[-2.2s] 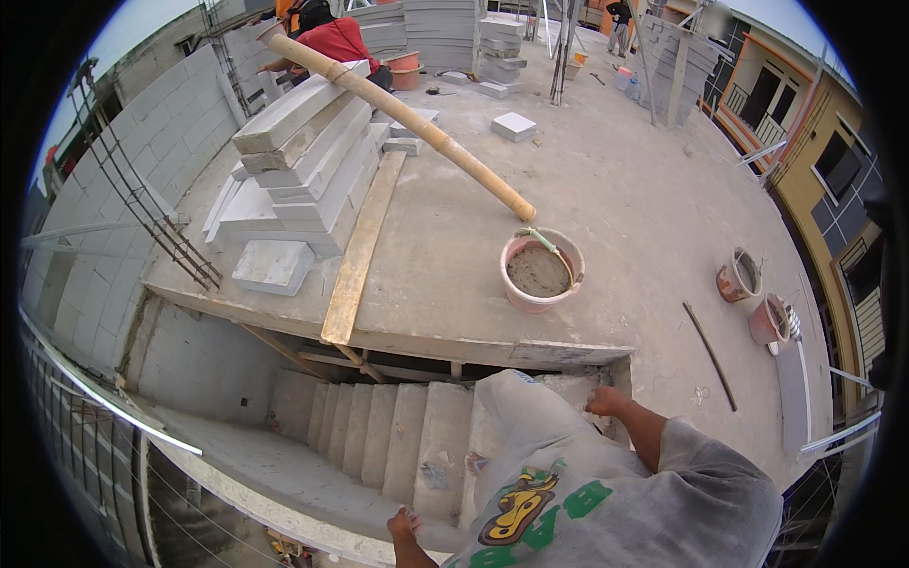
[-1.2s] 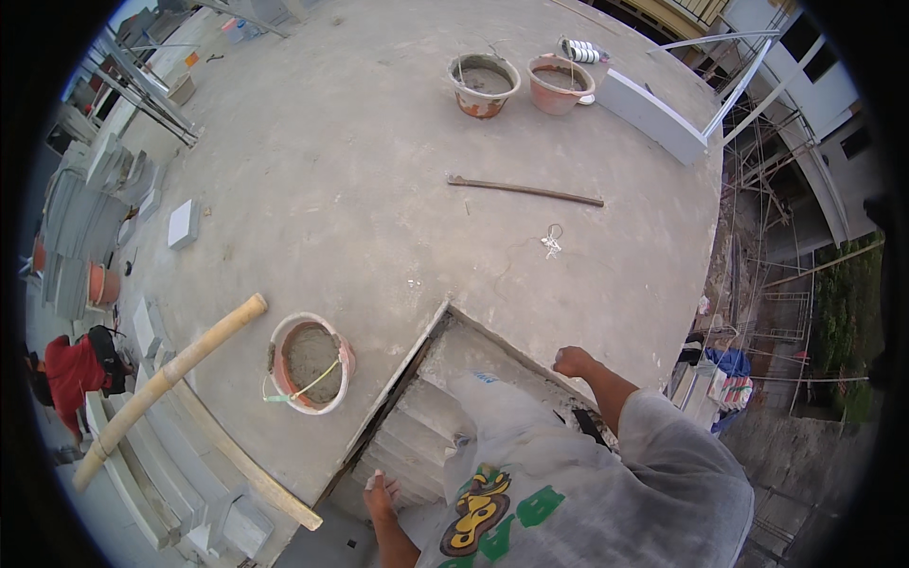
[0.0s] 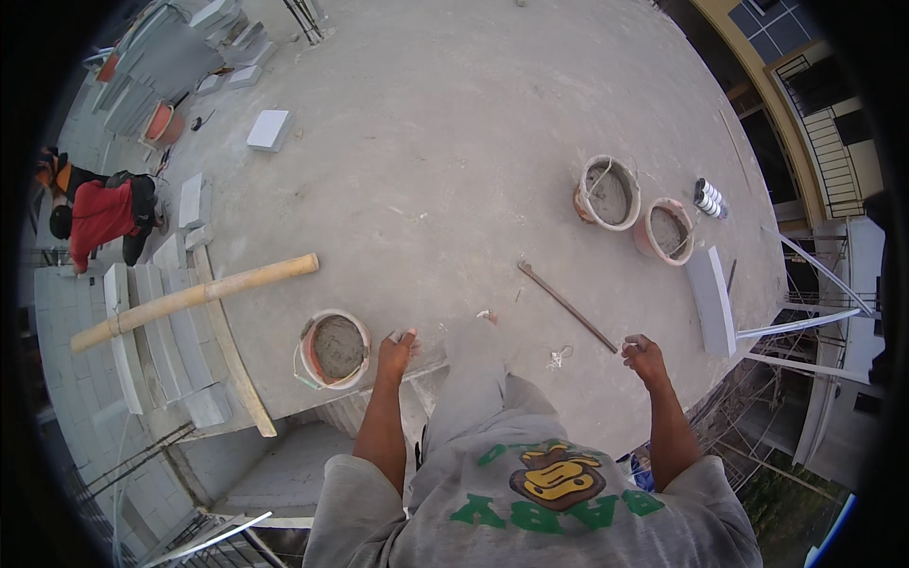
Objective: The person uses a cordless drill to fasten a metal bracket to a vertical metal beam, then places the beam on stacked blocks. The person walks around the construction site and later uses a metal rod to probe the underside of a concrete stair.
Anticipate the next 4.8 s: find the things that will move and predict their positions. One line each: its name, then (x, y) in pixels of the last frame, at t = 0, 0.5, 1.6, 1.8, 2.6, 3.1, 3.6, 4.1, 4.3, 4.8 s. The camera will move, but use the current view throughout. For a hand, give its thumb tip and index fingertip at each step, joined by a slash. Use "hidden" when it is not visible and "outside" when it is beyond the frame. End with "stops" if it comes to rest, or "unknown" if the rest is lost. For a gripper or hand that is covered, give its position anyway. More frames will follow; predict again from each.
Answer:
ribbed steel rebar crowbar with claw end: (731, 277) (731, 277) (731, 277) (731, 277) (728, 292) (734, 291) (767, 292) (667, 372) (628, 404) (547, 435)
left hand: (411, 333)/(412, 340) (401, 442)/(409, 443) (531, 212)/(519, 220) (572, 210)/(557, 216) (730, 284)/(721, 287) (714, 304)/(706, 306) (752, 309)/(743, 299) (704, 374)/(694, 368) (673, 410)/(656, 429) (565, 439)/(559, 442)
right hand: (622, 350)/(623, 345) (599, 311)/(601, 302) (674, 344)/(670, 345) (689, 364)/(685, 371) (716, 323)/(717, 325) (724, 322)/(725, 322) (764, 309)/(763, 311) (746, 383)/(732, 383) (738, 421)/(713, 420) (624, 538)/(617, 527)

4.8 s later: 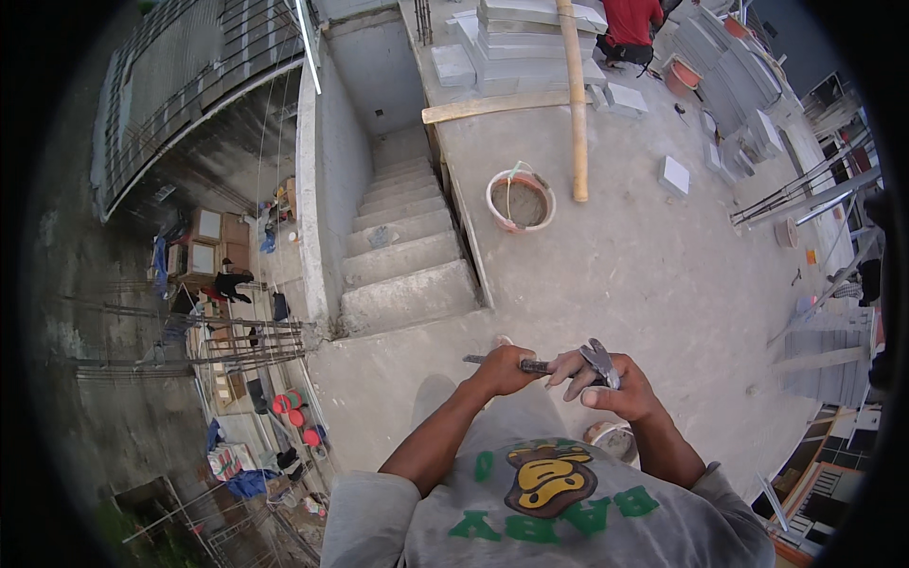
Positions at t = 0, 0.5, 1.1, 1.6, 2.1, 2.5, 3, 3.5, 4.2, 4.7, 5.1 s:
ribbed steel rebar crowbar with claw end: (523, 365) (469, 293) (389, 186) (465, 279) (424, 279) (432, 270) (436, 276) (443, 287) stops
left hand: (544, 375)/(529, 372) (482, 294)/(471, 295) (391, 164)/(416, 182) (418, 216)/(418, 217) (397, 174)/(397, 175) (449, 191)/(459, 187) (467, 231)/(484, 234) stops
right hand: (583, 404)/(576, 401) (464, 279)/(464, 243) (408, 227)/(409, 234) (456, 281)/(461, 286) (419, 281)/(421, 287) (426, 269)/(427, 276) (436, 272)/(438, 274) (442, 278)/(445, 280) stops

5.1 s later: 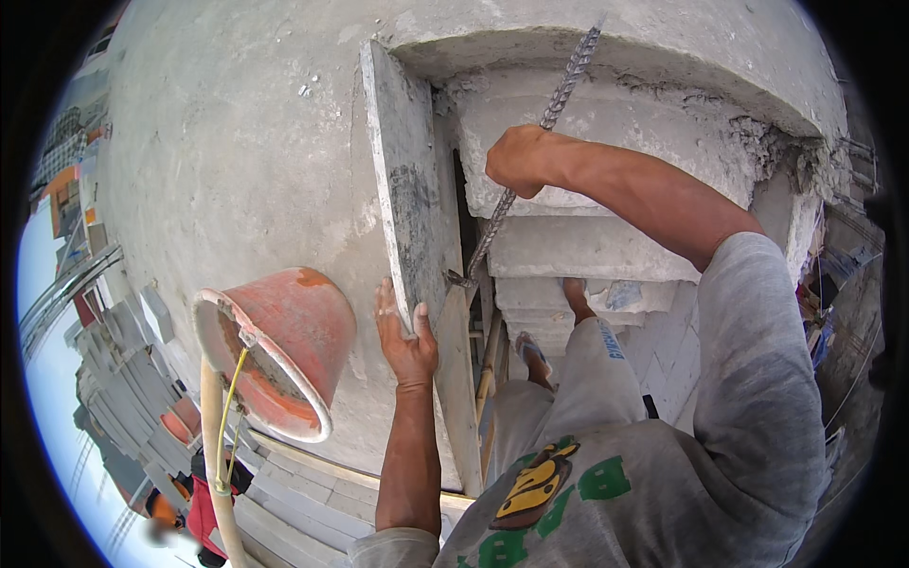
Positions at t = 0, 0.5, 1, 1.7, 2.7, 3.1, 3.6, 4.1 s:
ribbed steel rebar crowbar with claw end: (530, 153) (543, 145) (581, 218) (593, 286) (536, 356) (533, 370) (542, 394) (573, 368)
left hand: (420, 306)/(392, 286) (419, 307)/(391, 287) (413, 303)/(387, 286) (413, 299)/(391, 283) (405, 277)/(371, 259) (397, 275)/(376, 259) (385, 260)/(372, 244) (403, 269)/(372, 254)
right hand: (531, 183)/(523, 177) (551, 179)/(540, 174) (582, 243)/(573, 228) (618, 300)/(623, 287) (561, 389)/(571, 382) (548, 397)/(557, 392) (558, 424)/(564, 419) (586, 415)/(587, 411)

